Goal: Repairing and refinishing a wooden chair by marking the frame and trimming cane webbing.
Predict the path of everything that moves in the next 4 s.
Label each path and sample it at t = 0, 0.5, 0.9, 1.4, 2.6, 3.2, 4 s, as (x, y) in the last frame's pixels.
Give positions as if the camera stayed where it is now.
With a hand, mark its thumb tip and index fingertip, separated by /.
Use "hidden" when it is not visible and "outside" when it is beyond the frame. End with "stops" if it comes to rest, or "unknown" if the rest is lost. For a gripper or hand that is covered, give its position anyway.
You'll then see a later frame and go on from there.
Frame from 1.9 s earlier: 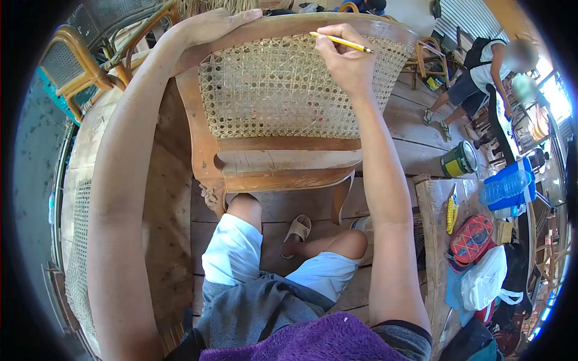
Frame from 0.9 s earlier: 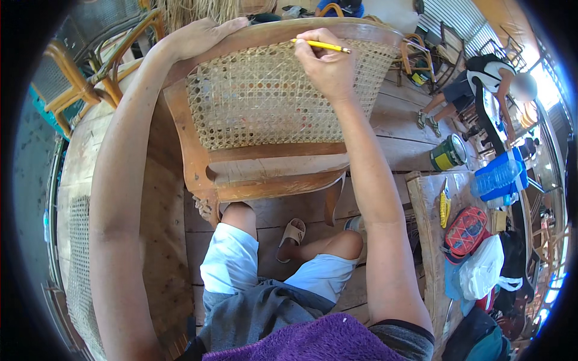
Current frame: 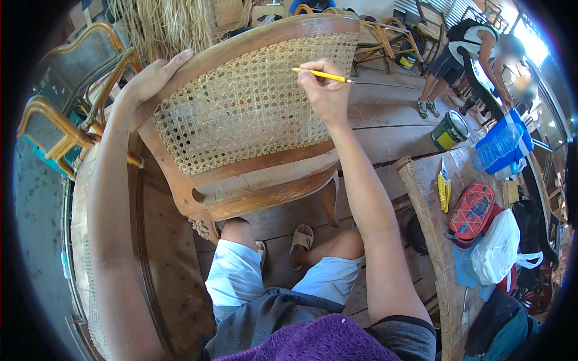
wooden chair with cane backrest: (255, 131) (252, 132) (249, 131) (249, 132) (265, 127) (269, 126) (271, 128)
yellow pencil: (323, 75) (314, 43) (311, 42) (311, 42) (345, 235) stops
left hand: (189, 52)/(172, 77) (188, 51)/(172, 76) (190, 52)/(174, 76) (192, 55)/(177, 78) (181, 56)/(179, 69) (182, 58)/(172, 76) (186, 64)/(166, 86)
right hand: (302, 72)/(301, 70) (292, 43)/(291, 41) (288, 42)/(288, 41) (287, 41)/(288, 41) (344, 230)/(344, 225) stops

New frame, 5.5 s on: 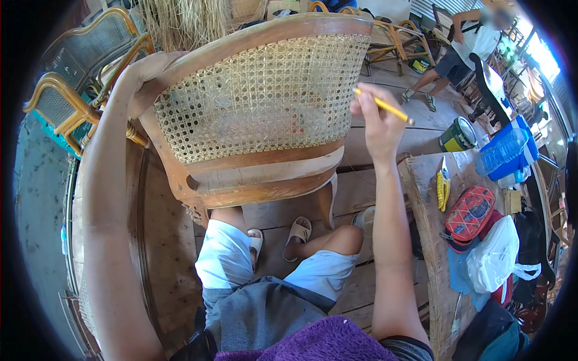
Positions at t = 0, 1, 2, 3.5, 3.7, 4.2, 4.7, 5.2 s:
wooden chair with cane backrest: (257, 125) (254, 125) (255, 126) (260, 117) (260, 116) (256, 107) (256, 113) (255, 122)
yellow pencil: (384, 106) (344, 40) (341, 36) (280, 235) (280, 235) (280, 223) (456, 334) (473, 298)
left hand: (177, 60)/(190, 54) (177, 73)/(177, 79) (177, 72)/(177, 79) (160, 49)/(153, 62) (165, 49)/(155, 61) (163, 49)/(160, 45) unknown
right hand: (363, 97)/(360, 88) (316, 36)/(319, 35) (315, 32)/(318, 32) (273, 242)/(271, 245) (273, 242)/(273, 246) (274, 238)/(277, 240) (445, 343)/(445, 338) (468, 311)/(470, 307)

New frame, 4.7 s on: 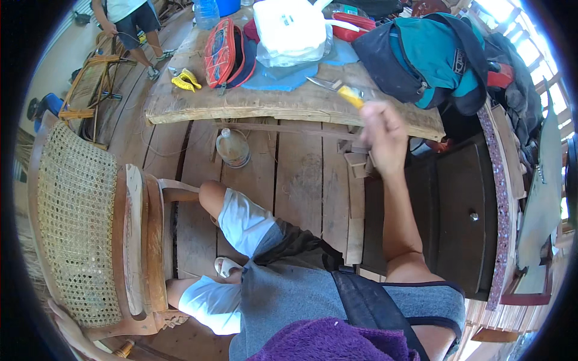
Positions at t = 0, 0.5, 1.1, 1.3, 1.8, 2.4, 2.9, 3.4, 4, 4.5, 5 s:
wooden chair with cane backrest: (98, 243) (98, 250) (93, 239) (98, 241) (92, 233) (99, 240) (120, 258) (121, 280) (91, 222) (88, 226) (83, 234)
yellow pencil: (352, 97) (343, 64) (341, 71) (340, 71) (346, 75) stops
right hand: (360, 114)/(354, 112) (356, 73)/(354, 69) (354, 80)/(355, 72) (353, 76)/(354, 69) (217, 215)/(204, 200) outside (161, 224)/(165, 233) (135, 197)/(144, 210) (222, 203)/(218, 202) (253, 76)/(248, 70) (189, 81)/(196, 73)

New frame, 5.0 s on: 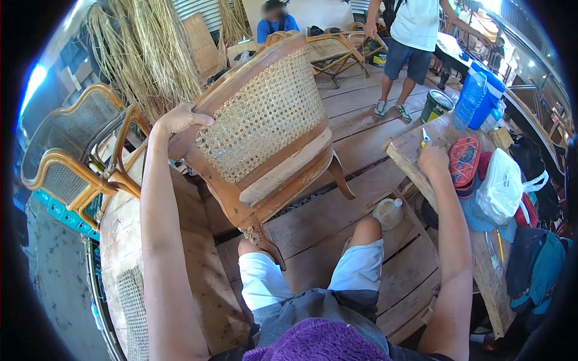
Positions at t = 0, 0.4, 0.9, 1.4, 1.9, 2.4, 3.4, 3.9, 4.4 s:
wooden chair with cane backrest: (262, 135) (262, 132) (262, 152) (261, 150) (259, 145) stops
yellow-handled snips: (426, 141) (416, 155) (284, 229) (260, 194) (249, 189) (259, 195) (247, 184) (239, 177) (237, 172)
left hand: (210, 123)/(202, 120) (213, 121)/(205, 116) (218, 105)/(192, 110) (207, 95)/(192, 107) (207, 92)/(195, 104) (205, 91)/(195, 102) (204, 93)/(194, 105) stops
right hand: (424, 151)/(430, 150) (415, 160)/(414, 160) (284, 244)/(284, 238) (260, 207)/(259, 202) (248, 201)/(250, 191) (254, 205)/(259, 198) (241, 195)/(249, 190) (235, 188)/(242, 180) (231, 184)/(240, 169)

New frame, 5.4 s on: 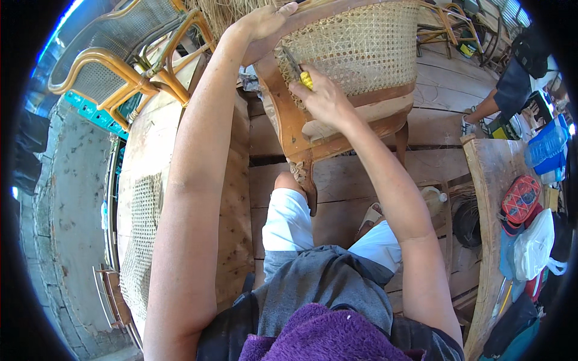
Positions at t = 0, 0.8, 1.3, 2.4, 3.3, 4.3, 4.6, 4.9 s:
yellow-handled snips: (302, 75) (279, 92) (295, 98) (297, 146) (292, 137) (291, 144) (287, 143) (284, 145)
left hand: (295, 4)/(274, 11) (295, 6)/(277, 14) (301, 13)/(283, 15) (319, 71)/(313, 43) (290, 50)/(292, 50) (296, 59)/(293, 56) (288, 58)/(287, 56) (300, 38)/(291, 18)
right hand: (293, 85)/(303, 69) (275, 73)/(272, 82) (283, 88)/(279, 90) (307, 136)/(291, 130) (304, 129)/(285, 120) (299, 137)/(285, 128) (299, 136)/(283, 127) (291, 137)/(279, 132)

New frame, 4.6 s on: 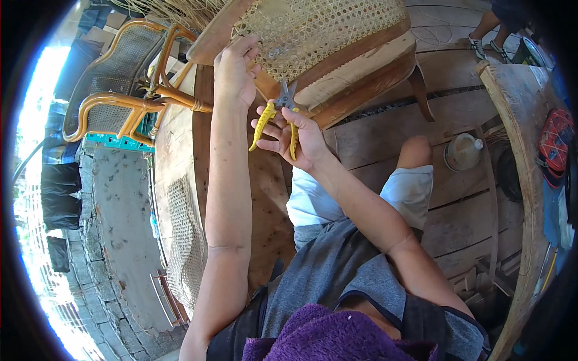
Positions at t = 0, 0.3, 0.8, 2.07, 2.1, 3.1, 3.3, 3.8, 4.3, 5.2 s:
yellow-handled snips: (278, 117) (279, 120) (297, 118) (341, 133) (343, 131) hidden hidden hidden hidden hidden
left hand: (247, 39)/(250, 37) (245, 18)/(231, 4) (250, 56)/(242, 9) (248, 54)/(236, 16) (249, 55)/(237, 18) (274, 55)/(252, 30) (263, 40)/(248, 33) (257, 28)/(254, 28) (260, 27)/(252, 27) (255, 40)/(249, 38)
right hand: (288, 107)/(270, 103) (283, 111)/(270, 109) (295, 109)/(284, 112) (332, 145)/(335, 137) (333, 143)/(336, 136) unknown

